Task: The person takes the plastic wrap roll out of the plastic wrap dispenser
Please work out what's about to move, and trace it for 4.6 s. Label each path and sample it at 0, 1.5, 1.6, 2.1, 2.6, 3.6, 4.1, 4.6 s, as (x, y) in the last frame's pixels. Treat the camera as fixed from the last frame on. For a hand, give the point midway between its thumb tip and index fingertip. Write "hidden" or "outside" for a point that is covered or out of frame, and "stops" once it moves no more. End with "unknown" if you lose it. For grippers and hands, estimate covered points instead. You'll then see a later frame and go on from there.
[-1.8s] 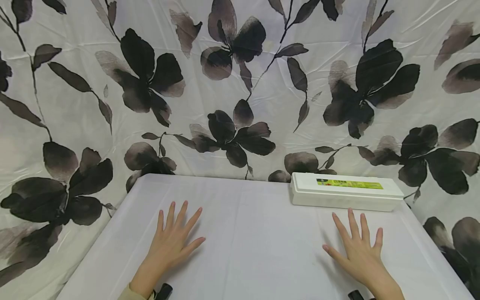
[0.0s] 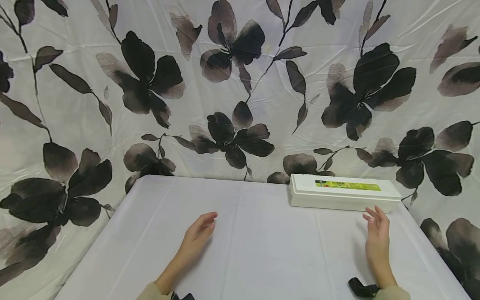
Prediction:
white plastic wrap dispenser base: (342, 201) (342, 201) (342, 201) (342, 201) (342, 201) (341, 203) (339, 208) (332, 212)
white dispenser lid with green label: (346, 186) (346, 186) (346, 186) (346, 186) (346, 186) (345, 188) (341, 193) (334, 196)
left hand: (210, 218) (247, 204) (249, 203) (261, 199) (274, 199) (286, 206) (280, 207) (272, 208)
right hand: (365, 210) (397, 218) (397, 218) (397, 214) (390, 205) (386, 206) (382, 211) (377, 217)

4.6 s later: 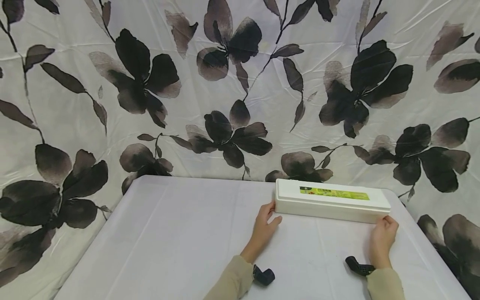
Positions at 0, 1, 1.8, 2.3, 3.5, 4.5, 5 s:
white plastic wrap dispenser base: (330, 210) (314, 216) (284, 220) (271, 226) (266, 238) (265, 242) (265, 242)
white dispenser lid with green label: (332, 194) (316, 200) (286, 203) (273, 209) (267, 223) stops
left hand: (270, 207) (251, 214) (222, 215) (206, 218) (197, 226) (206, 220) (209, 223)
right hand: (375, 214) (362, 219) (337, 218) (328, 223) (325, 230) (321, 224) (322, 221)

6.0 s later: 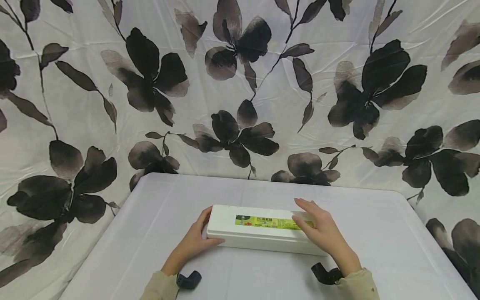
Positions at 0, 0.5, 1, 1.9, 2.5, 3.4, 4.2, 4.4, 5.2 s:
right hand: (286, 208) (263, 217) (257, 224) (260, 224) stops

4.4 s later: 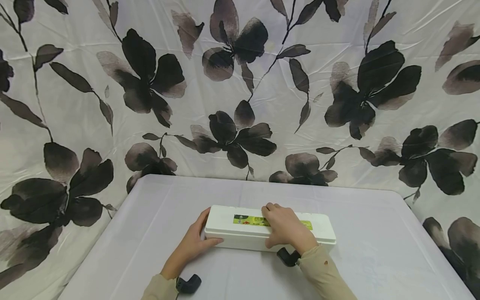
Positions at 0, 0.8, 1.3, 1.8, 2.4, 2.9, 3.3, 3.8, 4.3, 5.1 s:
white dispenser lid with green label: (271, 224) (270, 223) (271, 221) (270, 222) (271, 224) (270, 223) (271, 223) (272, 221) (271, 219) (279, 219)
right hand: (259, 227) (259, 227) (256, 223) (254, 226) (254, 224) (253, 224) (253, 223) (253, 222) (254, 219) (262, 217)

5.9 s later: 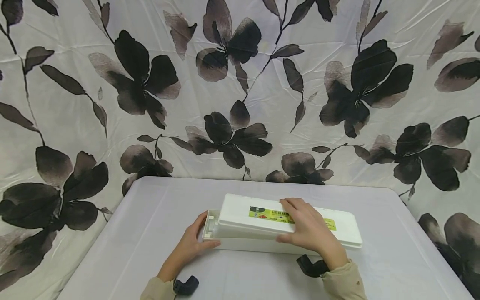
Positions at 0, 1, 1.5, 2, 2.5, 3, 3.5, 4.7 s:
white dispenser lid with green label: (289, 220) (308, 219) (324, 217) (336, 216) (349, 217) (367, 218) (381, 221) (409, 232)
right hand: (271, 217) (288, 215) (302, 210) (312, 208) (324, 207) (340, 207) (354, 208) (383, 213)

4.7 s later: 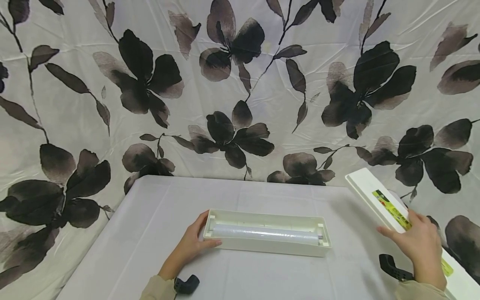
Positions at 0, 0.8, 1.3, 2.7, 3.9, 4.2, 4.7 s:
white dispenser lid with green label: (410, 233) (414, 242) (411, 246) (405, 246) stops
right hand: (384, 214) (392, 229) (391, 239) (388, 240) (387, 231) (384, 221) (363, 211)

